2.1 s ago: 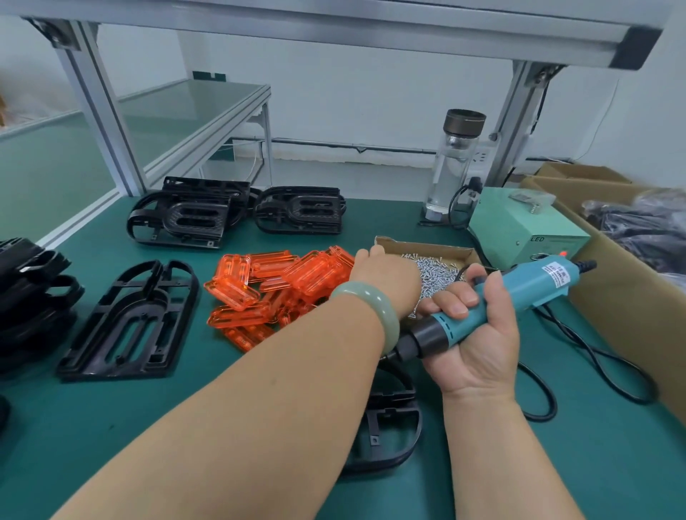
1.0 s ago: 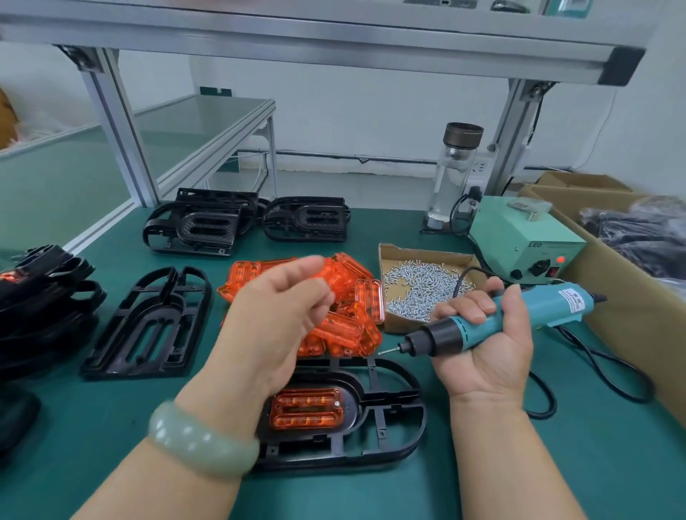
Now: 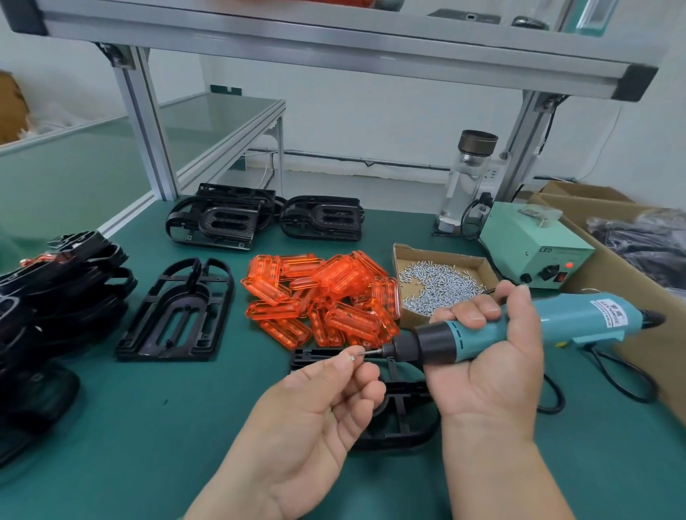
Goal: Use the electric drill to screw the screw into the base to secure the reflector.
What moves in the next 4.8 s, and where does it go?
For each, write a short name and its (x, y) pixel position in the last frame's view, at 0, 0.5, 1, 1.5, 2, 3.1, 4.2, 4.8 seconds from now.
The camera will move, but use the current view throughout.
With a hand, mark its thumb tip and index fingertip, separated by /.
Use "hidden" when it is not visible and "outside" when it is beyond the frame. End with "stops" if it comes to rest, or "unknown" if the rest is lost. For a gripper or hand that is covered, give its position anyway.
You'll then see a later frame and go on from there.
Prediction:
teal electric screwdriver: (520, 327) (525, 327) (530, 335) (524, 337) (519, 339) (435, 291) (385, 257) (309, 248)
small silver screw: (359, 355) (359, 358) (362, 362) (354, 360) (347, 360) (308, 385) hidden hidden
left hand: (358, 356)/(374, 355) (352, 358)/(368, 358) (350, 351)/(369, 366) (353, 361)/(361, 342) (330, 360)/(331, 330) (311, 402)/(314, 364) (313, 401)/(319, 367) (316, 402)/(319, 390)

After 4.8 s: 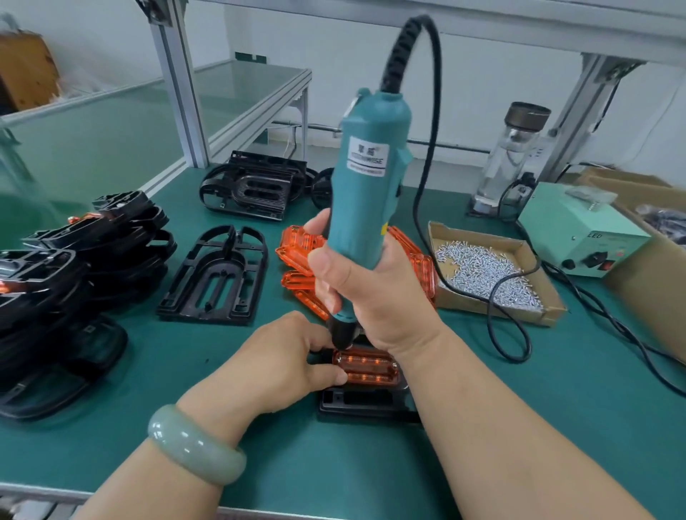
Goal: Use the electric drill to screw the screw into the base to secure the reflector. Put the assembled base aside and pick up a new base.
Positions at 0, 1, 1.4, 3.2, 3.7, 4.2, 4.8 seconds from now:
teal electric screwdriver: (361, 214) (393, 222) (402, 211) hidden hidden (543, 297) (540, 293)
black base with orange reflector: (370, 384) (370, 384) (370, 384) (418, 347) (327, 283) (231, 306) (204, 294)
left hand: (352, 372)/(360, 359) (356, 373)/(348, 365) (353, 374)/(354, 345) (444, 323)/(433, 307) (363, 205)/(346, 199) (241, 236)/(218, 238) (294, 204)/(280, 213)
right hand: (306, 255)/(308, 233) (328, 254)/(339, 243) (340, 238)/(346, 223) unknown

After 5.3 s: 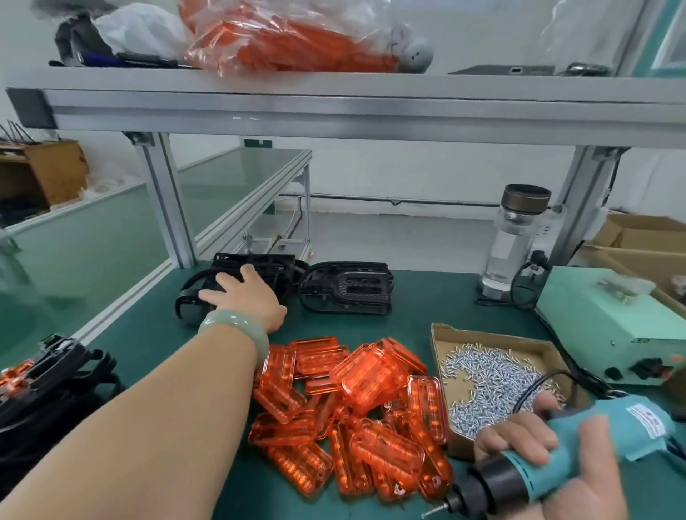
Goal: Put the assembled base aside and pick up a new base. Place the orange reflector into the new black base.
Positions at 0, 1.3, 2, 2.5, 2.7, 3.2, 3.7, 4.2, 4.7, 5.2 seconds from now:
teal electric screwdriver: (568, 450) (596, 466) (633, 467) (622, 472) (616, 468) (606, 464) (606, 460) (606, 463) stops
black plastic base: (220, 295) (278, 331) outside outside outside outside stops
orange reflector: hidden hidden hidden hidden (385, 452) (392, 447) (382, 451) (384, 457) (349, 487) outside
left hand: (279, 308)/(245, 271) (217, 321)/(247, 297) (289, 507)/(283, 435) (308, 500)/(288, 446) (312, 495)/(291, 435) (391, 429)/(393, 384) (388, 427)/(380, 423) (384, 450)/(382, 396) (351, 486)/(357, 446) outside/(331, 513)
right hand: (581, 389)/(524, 375) (657, 443)/(572, 403) (679, 432)/(623, 417) (664, 430)/(608, 418) (657, 426)/(603, 418) (641, 423)/(590, 415) (640, 421)/(589, 415) (640, 422)/(588, 416) (638, 420)/(585, 415) (634, 423)/(583, 416)

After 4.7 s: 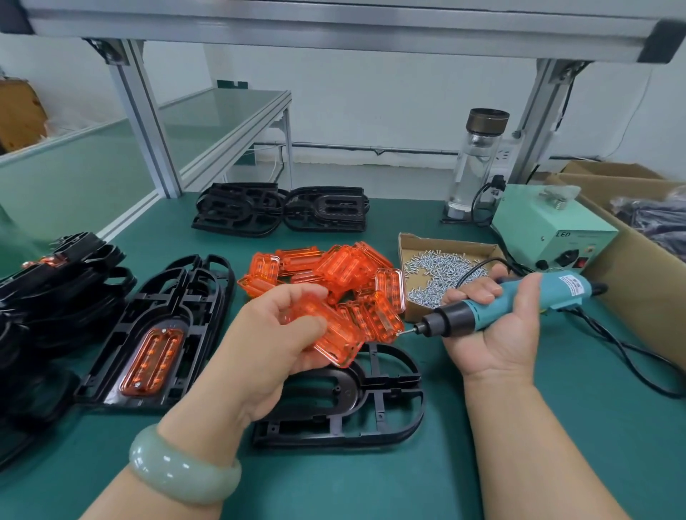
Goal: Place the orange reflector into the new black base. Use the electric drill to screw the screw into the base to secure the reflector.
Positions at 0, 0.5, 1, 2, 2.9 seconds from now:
orange reflector: (325, 330) (314, 359) (312, 390) (315, 391) (336, 404)
left hand: (325, 322)/(329, 292) (313, 353)/(311, 338) (313, 373)/(304, 369) (300, 382)/(304, 382) (418, 285)/(433, 269)

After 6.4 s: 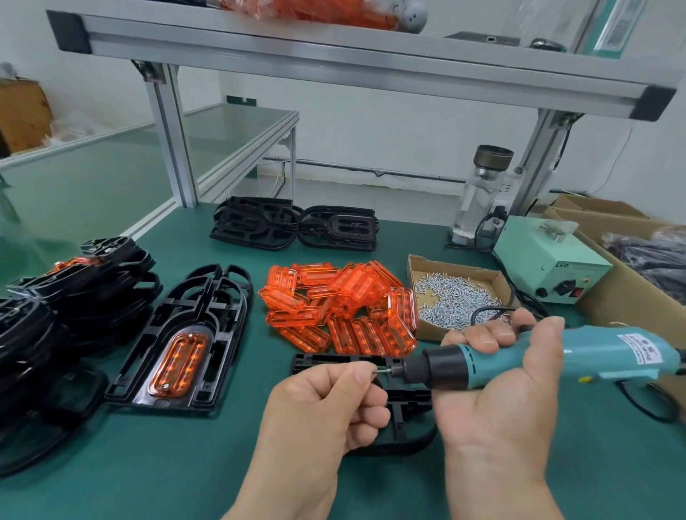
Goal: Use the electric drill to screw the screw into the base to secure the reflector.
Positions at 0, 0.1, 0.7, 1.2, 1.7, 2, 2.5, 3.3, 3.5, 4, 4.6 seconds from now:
teal electric screwdriver: hidden hidden hidden hidden (505, 319) (505, 310) (486, 300) (438, 267) (453, 273) (453, 270) (460, 286)

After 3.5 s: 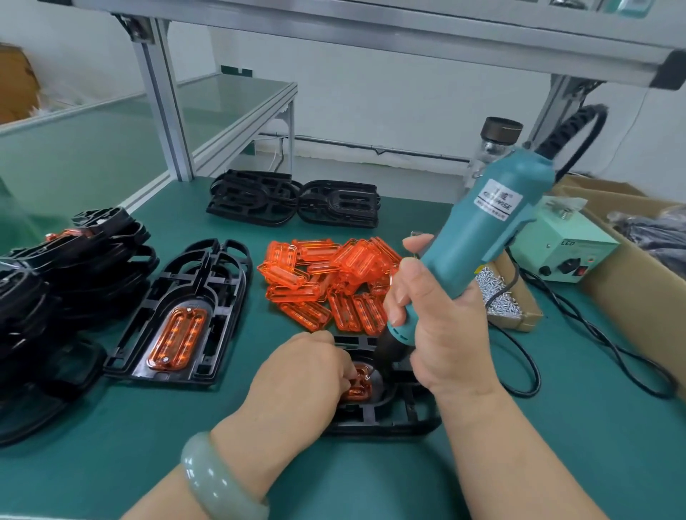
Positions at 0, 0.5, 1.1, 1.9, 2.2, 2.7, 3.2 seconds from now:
teal electric screwdriver: (463, 244) (463, 242) (470, 258) (528, 293) (539, 298) (522, 293) (521, 293)
left hand: (352, 360)/(362, 358) (354, 360)/(362, 357) (356, 360)/(362, 354) (352, 348)/(366, 347) (403, 285)/(415, 280) (444, 281)/(462, 263) (432, 270)/(439, 276)
right hand: (393, 259)/(404, 247) (388, 268)/(404, 264) (398, 267)/(405, 248) (515, 256)/(508, 265) (531, 263)/(522, 270) (503, 260)/(500, 268) (502, 259)/(501, 267)

